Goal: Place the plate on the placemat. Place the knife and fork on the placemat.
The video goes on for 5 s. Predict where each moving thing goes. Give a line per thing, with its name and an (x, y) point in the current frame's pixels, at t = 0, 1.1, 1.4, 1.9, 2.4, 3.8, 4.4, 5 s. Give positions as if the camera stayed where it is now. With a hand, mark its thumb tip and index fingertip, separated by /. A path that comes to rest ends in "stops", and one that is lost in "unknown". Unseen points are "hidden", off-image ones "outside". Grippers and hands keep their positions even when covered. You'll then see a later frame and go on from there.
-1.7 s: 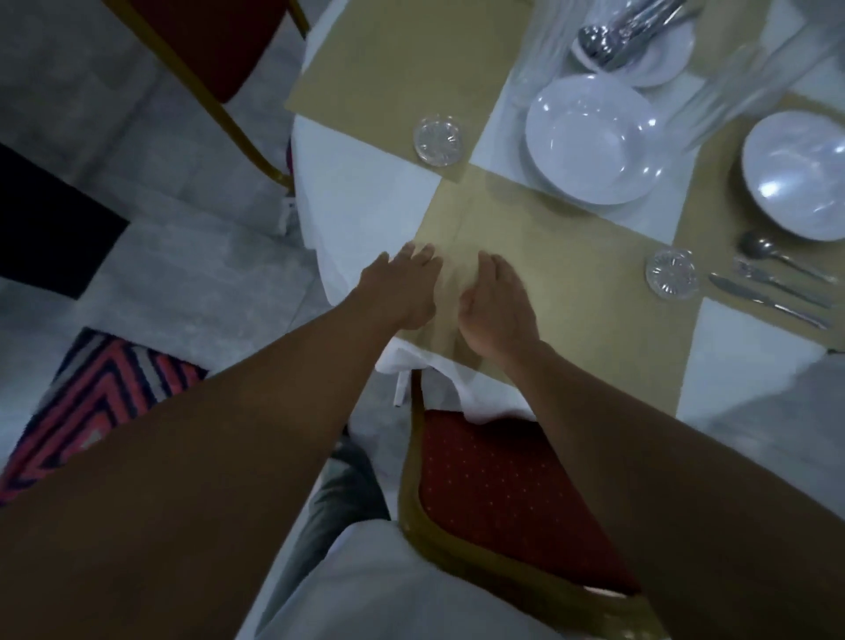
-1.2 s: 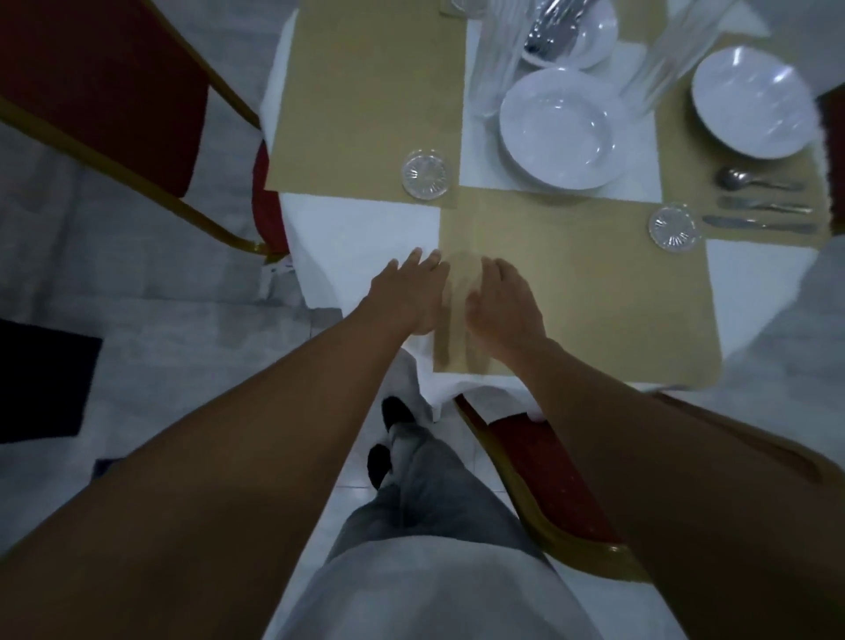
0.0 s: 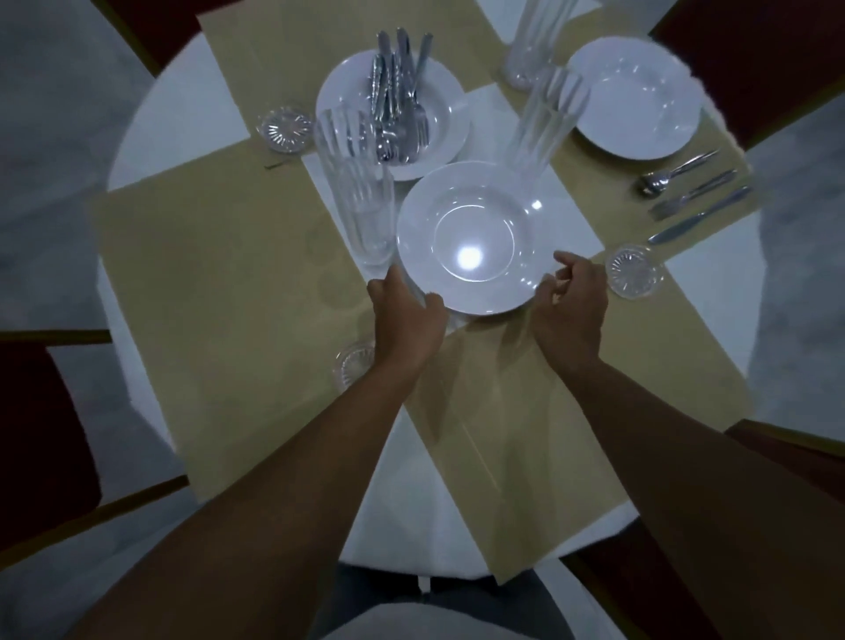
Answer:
white deep plate: (475, 238) (522, 274) (568, 346) (603, 390) (609, 386) (584, 362) stops
left hand: (430, 291)/(403, 264) (449, 300)/(441, 296) (496, 361)/(493, 356) (537, 399)/(531, 392) (545, 396)/(532, 384) (398, 66)/(396, 66) (404, 17)/(392, 25) (404, 24)/(393, 27)
right hand: (554, 280)/(557, 255) (620, 269)/(618, 255) (666, 365)/(666, 354) (700, 409)/(702, 398) (707, 406)/(706, 396) (470, 152)/(456, 139) (447, 111)/(436, 99) (428, 84)/(428, 99)

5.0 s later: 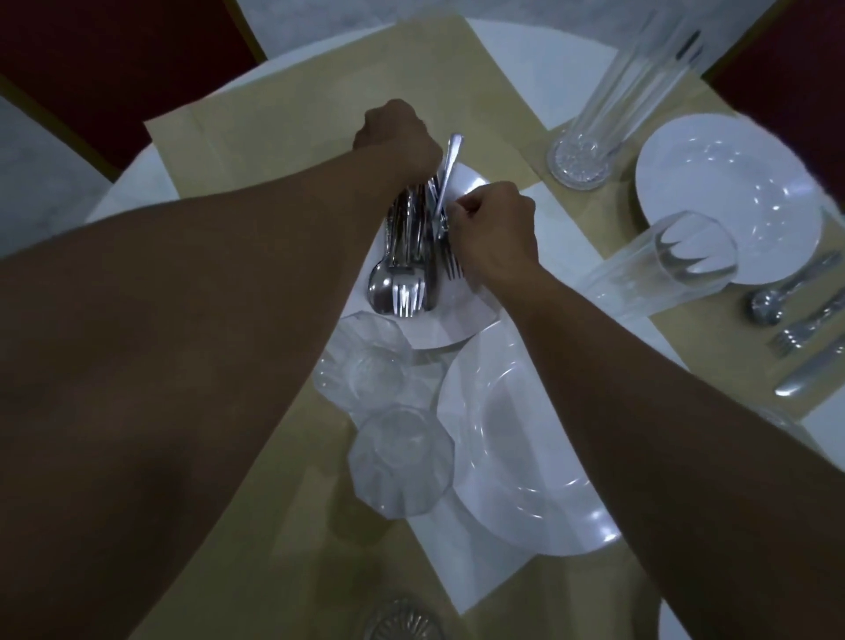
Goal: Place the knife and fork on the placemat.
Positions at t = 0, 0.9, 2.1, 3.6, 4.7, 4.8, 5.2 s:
steel table knife: (430, 231) (374, 226) (528, 314) outside outside stops
steel fork: hidden (427, 249) (591, 367) (640, 583) (575, 611) (571, 619) outside
left hand: (426, 133)/(409, 133) (351, 149)/(359, 169) (495, 381)/(507, 349) outside outside outside outside
right hand: (461, 207)/(465, 233) (408, 227)/(424, 224) (664, 488)/(674, 475) outside outside outside outside

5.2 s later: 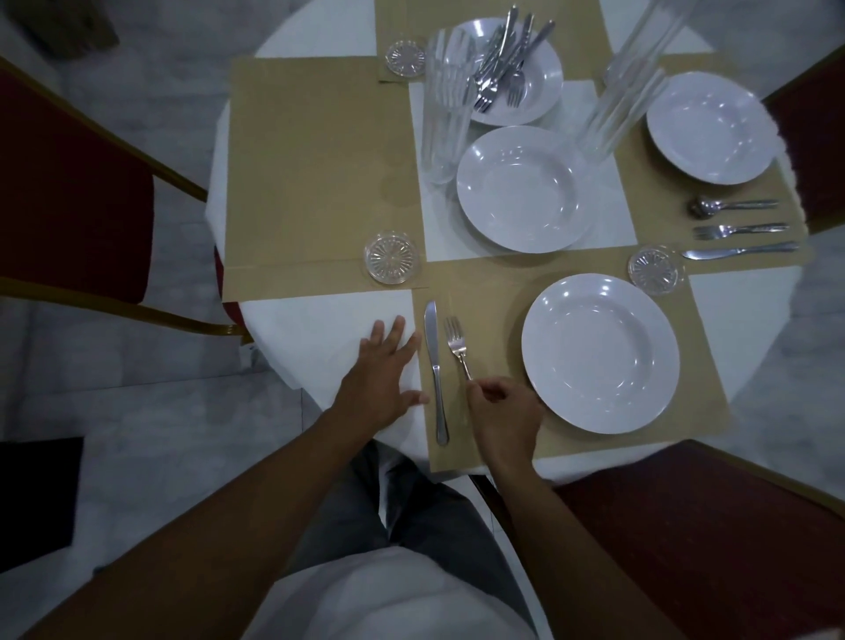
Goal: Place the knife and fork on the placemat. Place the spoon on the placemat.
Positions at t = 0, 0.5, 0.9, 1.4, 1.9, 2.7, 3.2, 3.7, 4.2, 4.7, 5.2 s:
steel spoon: hidden hidden hidden hidden hidden (483, 49) (482, 53) (484, 1) (532, 75) (520, 238) (494, 371)
left hand: (429, 391)/(416, 326) (428, 391)/(415, 327) (427, 391)/(414, 328) (382, 195)/(392, 184) (394, 158)/(401, 109) (398, 162)/(406, 106) (396, 162)/(404, 106) (398, 162)/(403, 101) (401, 162)/(402, 124) (408, 246)/(416, 246) (428, 417)/(408, 335)
right hand: (473, 381)/(469, 382) (467, 379)/(466, 383) (467, 380)/(467, 379) (488, 258)/(482, 245) (519, 118)/(513, 107) (480, 74)/(473, 61) (481, 63)/(474, 62) (490, 12)/(489, 14) (533, 77)/(533, 83) (522, 243)/(519, 240) (492, 369)/(489, 366)

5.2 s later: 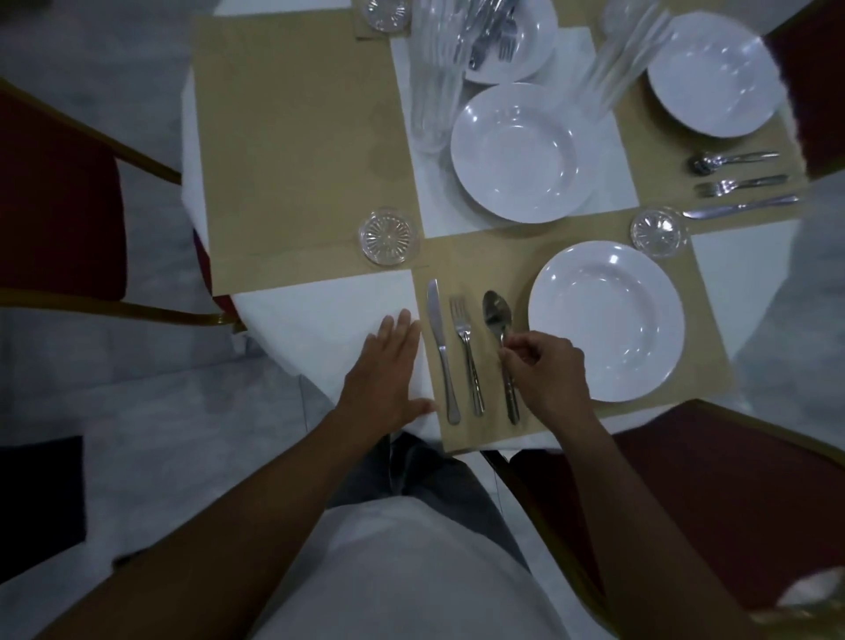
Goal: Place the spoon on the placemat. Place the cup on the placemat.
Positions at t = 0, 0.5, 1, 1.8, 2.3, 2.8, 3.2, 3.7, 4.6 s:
tall clear cup: (623, 59) (623, 59) (623, 59) (623, 59) (623, 59) (623, 59) (633, 47) (665, 111) (716, 205)
left hand: (438, 399)/(412, 318) (442, 396)/(421, 319) (443, 396)/(422, 318) (437, 327)/(431, 318) (475, 257)/(481, 253) (471, 262)/(475, 246) (472, 266)/(478, 242) (463, 262)/(471, 245) (483, 278)/(474, 236)
right hand: (501, 348)/(497, 344) (507, 347)/(503, 361) (510, 346)/(506, 363) (508, 318)/(509, 340) (562, 239)/(557, 231) (584, 106)/(640, 104) (590, 54)/(637, 60) (622, 123)/(680, 114) (680, 201)/(739, 195)

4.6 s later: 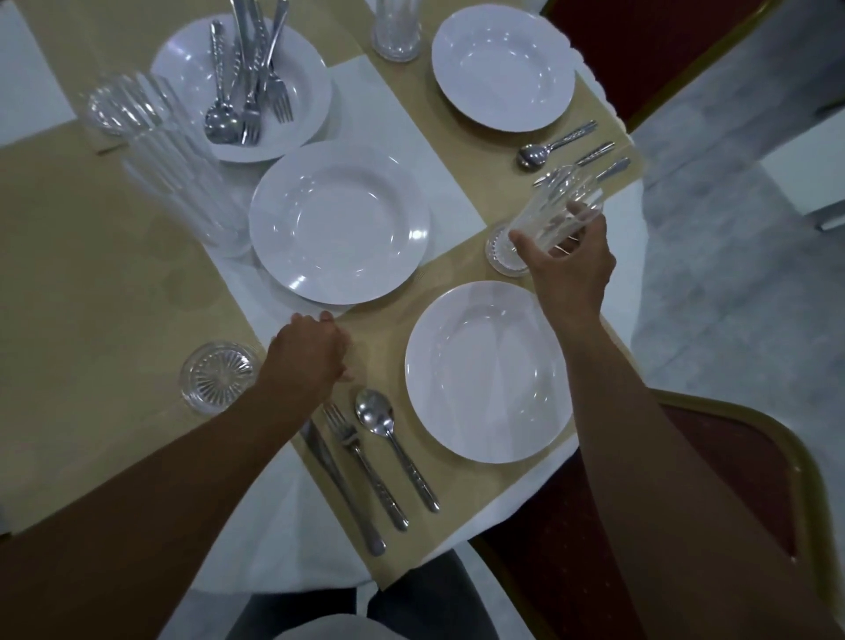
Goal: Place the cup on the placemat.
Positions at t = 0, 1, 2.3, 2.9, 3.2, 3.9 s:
white deep plate: (491, 372) (489, 370) (500, 358) stops
left hand: (351, 373)/(325, 329) (389, 344)/(373, 366) (333, 477)/(323, 436) (379, 522)/(324, 451) (381, 521)/(325, 448) (362, 541)/(302, 465)
right hand: (511, 230)/(566, 202) (570, 342)/(576, 323) (465, 436)/(456, 426) (378, 479)/(373, 470) (379, 478)/(376, 474) (411, 476)/(408, 465)

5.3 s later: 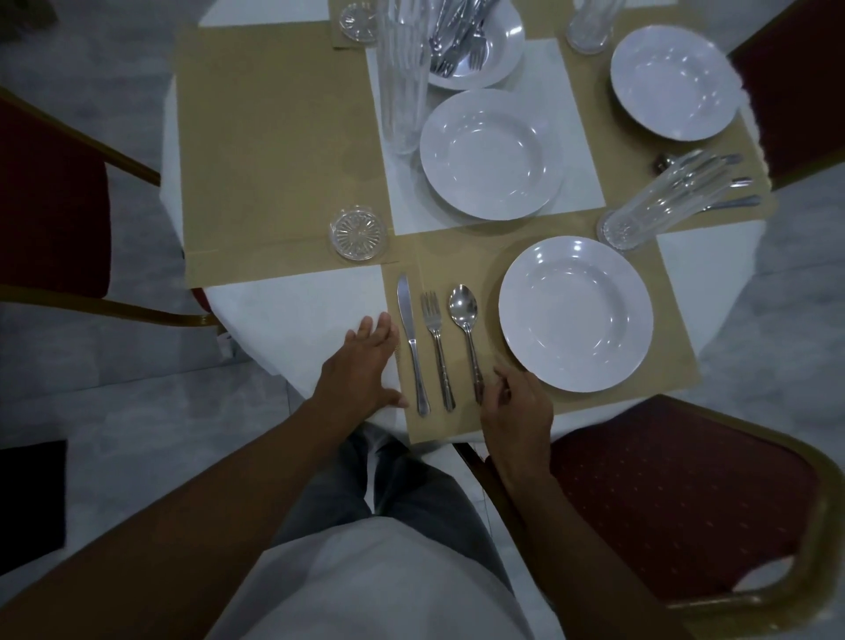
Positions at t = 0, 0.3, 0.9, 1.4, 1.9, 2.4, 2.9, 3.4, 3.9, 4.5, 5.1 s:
left hand: (412, 399)/(393, 318) (411, 401)/(391, 318) (411, 398)/(392, 318) (379, 365)/(382, 320) (252, 304)/(263, 266) (128, 271)/(150, 232) (74, 167)/(107, 138) (74, 96)/(114, 75) (87, 45)/(134, 36) outside/(198, 1) outside/(285, 9)
right hand: (500, 380)/(494, 378) (492, 405)/(487, 400) (437, 379)/(443, 378) (414, 364)/(416, 357) (271, 313)/(301, 279) (170, 267)/(212, 241) (127, 177)/(171, 155) (143, 140)/(188, 137) (139, 78)/(184, 93) (191, 46)/(214, 67) (238, 52)/(263, 82)

